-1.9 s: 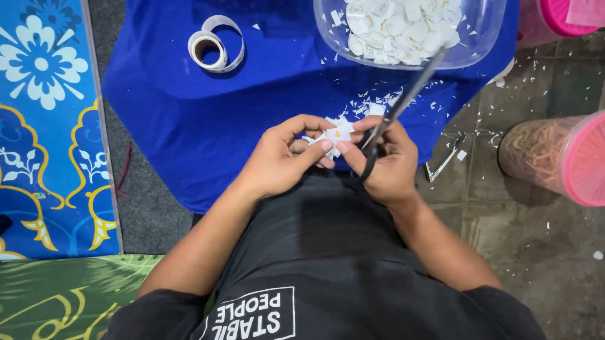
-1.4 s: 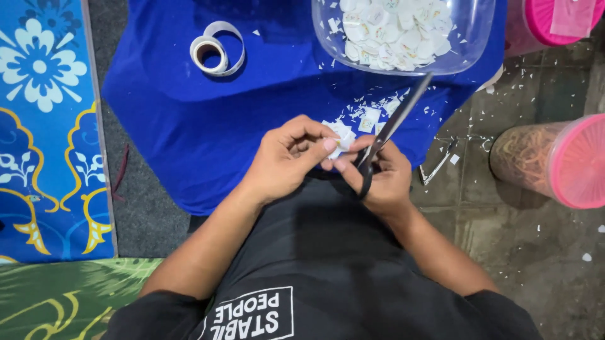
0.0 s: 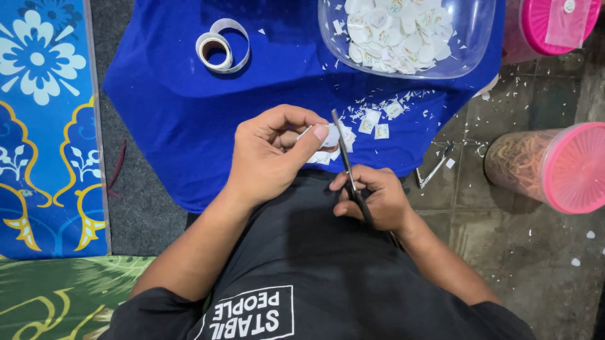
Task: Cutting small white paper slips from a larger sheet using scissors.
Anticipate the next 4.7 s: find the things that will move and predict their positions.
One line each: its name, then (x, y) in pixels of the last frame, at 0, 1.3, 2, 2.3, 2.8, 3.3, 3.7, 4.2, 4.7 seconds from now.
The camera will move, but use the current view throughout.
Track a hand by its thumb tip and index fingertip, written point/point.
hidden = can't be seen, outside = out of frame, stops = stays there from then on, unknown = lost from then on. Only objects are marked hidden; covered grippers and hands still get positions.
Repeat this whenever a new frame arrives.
black-handled scissors: (349, 173) (400, 114) (375, 139) (352, 164) (351, 163) (350, 162) (351, 158) (347, 157) (345, 159)
small white printed paper slip: (324, 135) (331, 132) (331, 131) (330, 130) (330, 131) (328, 129) (319, 125) (324, 120) (324, 115)
left hand: (323, 130)/(326, 121) (331, 128)/(325, 121) (332, 135)/(331, 130) (332, 132)/(332, 128) (333, 133)/(332, 132) (333, 130)/(331, 129) (320, 129)/(318, 119) (328, 126)/(324, 121) (322, 124)/(326, 129)
right hand: (332, 211)/(334, 186) (348, 154)/(367, 130) (346, 194)/(352, 155) (339, 222)/(336, 181) (335, 219)/(336, 183) (333, 202)/(339, 180) (333, 201)/(339, 178) (331, 201)/(334, 175) (326, 204)/(329, 176)

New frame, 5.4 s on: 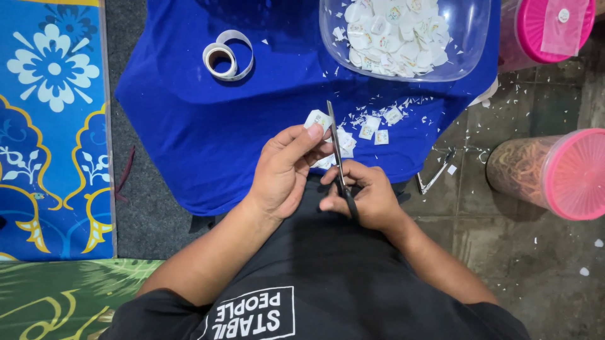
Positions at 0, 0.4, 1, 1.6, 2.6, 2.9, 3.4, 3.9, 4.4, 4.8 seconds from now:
small white printed paper slip: (319, 122) (319, 123) (316, 126) (319, 137) (325, 132) stops
left hand: (315, 130)/(321, 134) (316, 131)/(320, 136) (315, 130)/(318, 129) (316, 138)/(318, 136) (322, 135)/(324, 128) (323, 136)/(322, 127) stops

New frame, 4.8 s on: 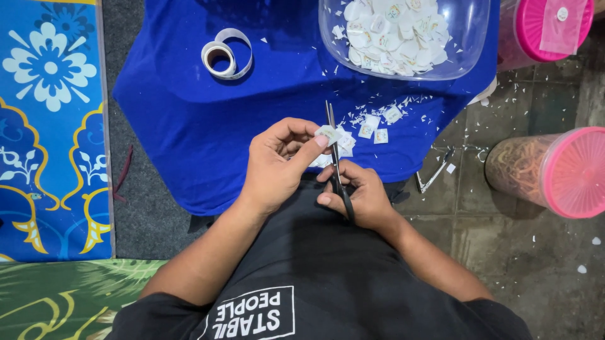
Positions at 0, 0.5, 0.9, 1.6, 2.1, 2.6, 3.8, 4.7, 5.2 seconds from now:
right hand: (318, 199)/(322, 179) (318, 198)/(321, 180) (318, 198)/(321, 180) (318, 204)/(322, 181) (319, 205)/(321, 181) (318, 201)/(322, 181) (318, 200)/(321, 180) (323, 216)/(320, 184) (321, 211)/(320, 181)

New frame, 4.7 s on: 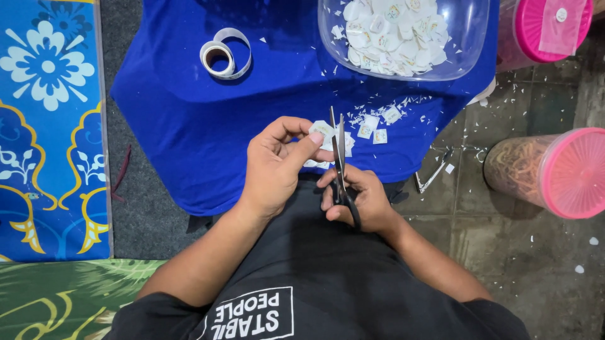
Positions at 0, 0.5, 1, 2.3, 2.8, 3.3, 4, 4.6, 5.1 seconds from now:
black-handled scissors: (339, 169) (341, 166) (341, 164) (338, 168) (336, 170) (337, 163) (398, 147) (379, 148) (378, 149)
left hand: (321, 136)/(319, 131) (324, 137)/(323, 131) (322, 139)/(325, 117) (319, 140)/(311, 133) (314, 140)/(302, 125) (315, 138)/(303, 124) (324, 130)/(320, 123) (291, 156)/(291, 152) (293, 160)/(294, 155)
right hand: (324, 217)/(320, 184) (321, 212)/(321, 181) (320, 202)/(324, 181) (320, 215)/(320, 185) (320, 216)/(320, 189) (318, 196)/(323, 181) (372, 152)/(374, 150) (357, 153)/(362, 151) (358, 154)/(363, 152)

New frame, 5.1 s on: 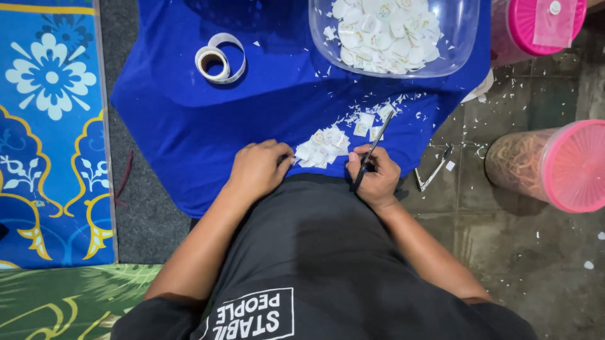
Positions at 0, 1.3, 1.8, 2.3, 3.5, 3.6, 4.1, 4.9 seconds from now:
black-handled scissors: (372, 148) (363, 151) (361, 146) (333, 151) (338, 178) (338, 177) (335, 170) (335, 166)
small white printed paper slip: hidden (291, 136) (293, 140) (302, 125) (318, 132) (319, 133) (320, 124) (317, 119)
left hand: (289, 161)/(290, 156) (290, 143)/(290, 125) (291, 146)/(294, 134) (300, 130)/(299, 116) (315, 138)/(316, 137) (316, 139)/(317, 140) (316, 130)/(323, 143) (316, 126)/(325, 142)
right hand: (353, 153)/(357, 151) (347, 153)/(351, 150) (346, 151)/(351, 149) (315, 171)/(319, 160) (320, 223)/(321, 192) (319, 222)/(320, 193) (312, 214)/(316, 188) (312, 210)/(317, 186)

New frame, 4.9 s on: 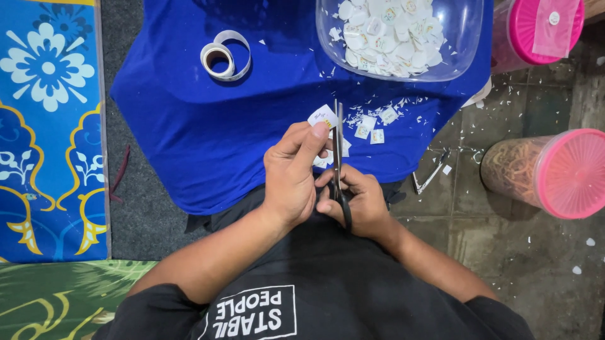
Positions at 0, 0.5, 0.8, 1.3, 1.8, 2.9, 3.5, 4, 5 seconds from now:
black-handled scissors: (338, 165) (336, 163) (344, 172) (336, 178) (344, 171) (336, 173) (337, 173) (338, 174) (336, 167)
small white printed paper slip: (323, 118) (321, 117) (328, 135) (319, 146) (307, 129) (314, 130) (316, 128) (317, 128) (320, 123)
left hand: (322, 125)/(331, 141) (322, 125)/(331, 142) (332, 141)/(330, 139) (319, 151)/(316, 149) (310, 132)/(311, 122) (311, 128)/(297, 106) (317, 126)/(300, 105) (310, 131)/(296, 108) (319, 128)/(313, 111)
right hand: (315, 208)/(320, 185) (315, 204)/(320, 185) (325, 215)/(325, 190) (324, 225)/(322, 199) (323, 209)/(325, 190) (323, 213)/(323, 193) (323, 219)/(324, 193) (323, 217)/(325, 191) (320, 201)/(324, 184)

